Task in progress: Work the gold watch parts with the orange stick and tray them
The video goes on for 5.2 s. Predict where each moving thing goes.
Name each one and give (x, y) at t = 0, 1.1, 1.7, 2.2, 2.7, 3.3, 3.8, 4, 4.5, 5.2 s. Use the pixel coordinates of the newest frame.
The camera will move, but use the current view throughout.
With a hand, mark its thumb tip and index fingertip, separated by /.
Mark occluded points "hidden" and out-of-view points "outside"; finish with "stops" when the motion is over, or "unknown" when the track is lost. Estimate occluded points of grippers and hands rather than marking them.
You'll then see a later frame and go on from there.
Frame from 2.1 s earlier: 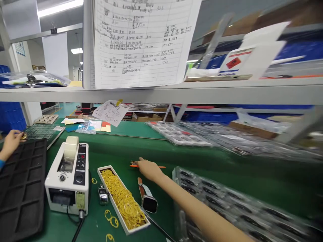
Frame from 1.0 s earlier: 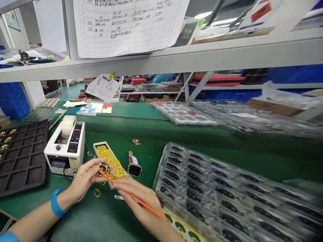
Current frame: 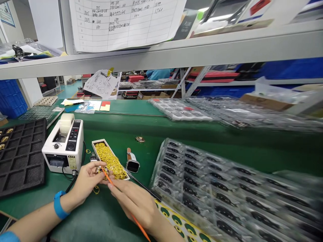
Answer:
orange stick: (126, 205) (119, 185) (126, 171) (195, 196) (209, 184) (127, 173) (128, 176) (129, 177) (127, 176) (119, 173)
gold watch case: (102, 172) (107, 180) (94, 164) (96, 165) (99, 168) (105, 171) (107, 174) (108, 174) (109, 176) (104, 174)
left hand: (109, 173)/(107, 165) (107, 186)/(115, 172) (101, 166)/(97, 155) (101, 165)/(98, 157) (104, 169)/(102, 160) (106, 174)/(108, 159) (109, 177)/(113, 164) (109, 177)/(114, 164) (109, 179)/(115, 167) (110, 173)/(109, 169)
right hand: (120, 193)/(106, 185) (114, 178)/(111, 180) (120, 170)/(124, 179) (197, 197)/(196, 205) (196, 185)/(189, 190) (109, 169)/(111, 176) (111, 174)/(112, 180) (111, 174)/(112, 180) (111, 173)/(113, 181) (109, 173)/(110, 174)

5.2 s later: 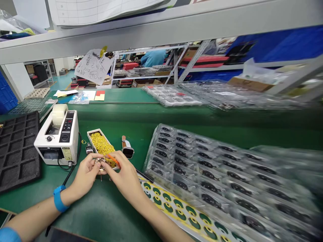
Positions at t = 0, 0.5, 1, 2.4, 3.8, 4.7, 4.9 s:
orange stick: (115, 161) (120, 187) (117, 176) (117, 178) (121, 166) (122, 167) (119, 164)
gold watch case: (100, 163) (99, 163) (103, 166) (100, 169) (103, 161) (104, 156) (102, 158)
left hand: (105, 162)/(105, 158) (102, 161)/(98, 163) (106, 166)/(107, 159) (105, 164)/(99, 164) (96, 171)/(104, 163) (49, 157)/(49, 163) (58, 152)/(60, 156)
right hand: (104, 162)/(105, 162) (107, 169)/(103, 169) (107, 164)/(103, 163) (106, 164)/(103, 169) (105, 164)/(108, 170) (105, 160)/(105, 164) (104, 163)/(104, 165)

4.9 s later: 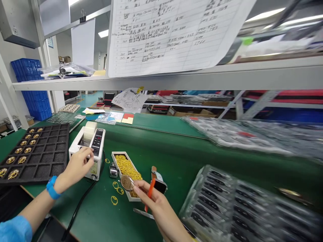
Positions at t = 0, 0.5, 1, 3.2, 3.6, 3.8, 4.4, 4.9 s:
orange stick: (150, 192) (145, 192) (144, 194) (141, 144) (170, 163) (157, 180) (153, 209) (142, 216)
gold watch case: (127, 182) (128, 189) (128, 193) (142, 156) stops
gold watch case: (13, 174) hidden hidden (16, 170) (59, 160) (103, 185) (121, 175) (119, 175)
dark round watch face: (126, 182) (129, 188) (129, 191) hidden hidden hidden hidden hidden
left hand: (91, 160)/(92, 164) (127, 186)/(121, 192) (124, 186)/(118, 192) (16, 171)/(16, 171) (55, 160)/(55, 162) (108, 182)/(107, 180) (122, 176)/(122, 171) (120, 175)/(120, 170)
right hand: (133, 185)/(132, 189) (137, 185)/(136, 194) (136, 188)/(135, 197) (139, 146)/(139, 149) (154, 154)/(147, 165) (152, 166)/(137, 178) (133, 191)/(133, 197) (131, 203)/(120, 202)

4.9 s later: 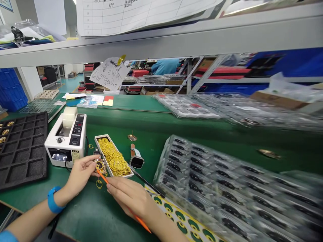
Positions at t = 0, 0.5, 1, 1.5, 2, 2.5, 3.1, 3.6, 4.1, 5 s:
orange stick: (124, 200) (131, 185) (118, 195) (140, 190) (125, 191) (123, 187) (129, 171) (114, 195) (224, 192) (131, 173)
gold watch case: (99, 165) (102, 169) (101, 169) (101, 175) (103, 172) (106, 176) (102, 168) (103, 169) (101, 168) (107, 171)
left hand: (101, 162)/(101, 156) (105, 164)/(105, 159) (104, 164)/(104, 160) (109, 178)/(104, 171) (110, 180)/(107, 167) (107, 180)/(111, 170) (108, 170)/(105, 163) (108, 171)/(105, 164) (106, 167)/(101, 159) (108, 176)/(110, 162)
right hand: (113, 189)/(103, 190) (116, 173)/(114, 177) (110, 182)/(102, 179) (129, 173)/(122, 171) (111, 175)/(107, 173) (114, 175)/(110, 180) (123, 168)/(119, 167) (102, 184)/(100, 187) (211, 187)/(199, 188) (112, 170)/(113, 177)

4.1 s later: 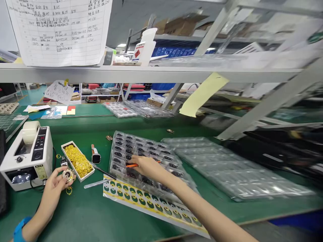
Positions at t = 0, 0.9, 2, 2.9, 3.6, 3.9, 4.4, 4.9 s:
orange stick: (141, 164) (90, 171) (83, 177) (87, 190) (88, 185) (87, 186) (92, 177) (86, 193)
gold watch case: (68, 175) (72, 176) (72, 176) (69, 179) (70, 183) (70, 183) (71, 188) (68, 183)
left hand: (70, 173)/(67, 168) (73, 180)/(75, 167) (76, 175)/(75, 172) (75, 177)/(71, 178) (76, 183)/(77, 177) (75, 184)/(77, 177) (75, 179)/(70, 182) (75, 184)/(71, 185)
right hand: (136, 163)/(132, 167) (76, 174)/(78, 180) (77, 174)/(76, 179) (76, 185)/(70, 183) (76, 182)/(71, 181) (77, 180)/(72, 180) (80, 173)/(79, 177) (74, 183)/(77, 192)

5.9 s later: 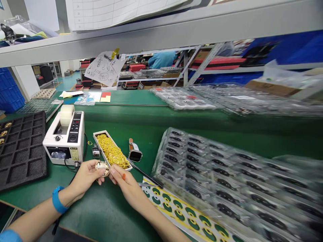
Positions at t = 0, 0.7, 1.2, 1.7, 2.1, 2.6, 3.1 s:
orange stick: (124, 177) (124, 182) (134, 178) (132, 171) (128, 173) stops
gold watch case: (102, 168) (107, 170) (110, 164) (111, 164) (110, 168) stops
dark round watch face: hidden hidden (109, 164) (110, 165) (110, 168) stops
left hand: (110, 168)/(106, 171) (102, 174)/(111, 168) (60, 155)/(65, 163) (73, 146)/(74, 152) (111, 178)/(103, 186) (108, 175)/(102, 183) (107, 174)/(100, 182)
right hand: (110, 167)/(114, 182) (110, 167)/(111, 178) (113, 169)/(114, 174) (116, 165)/(116, 172) (118, 165)/(117, 174) stops

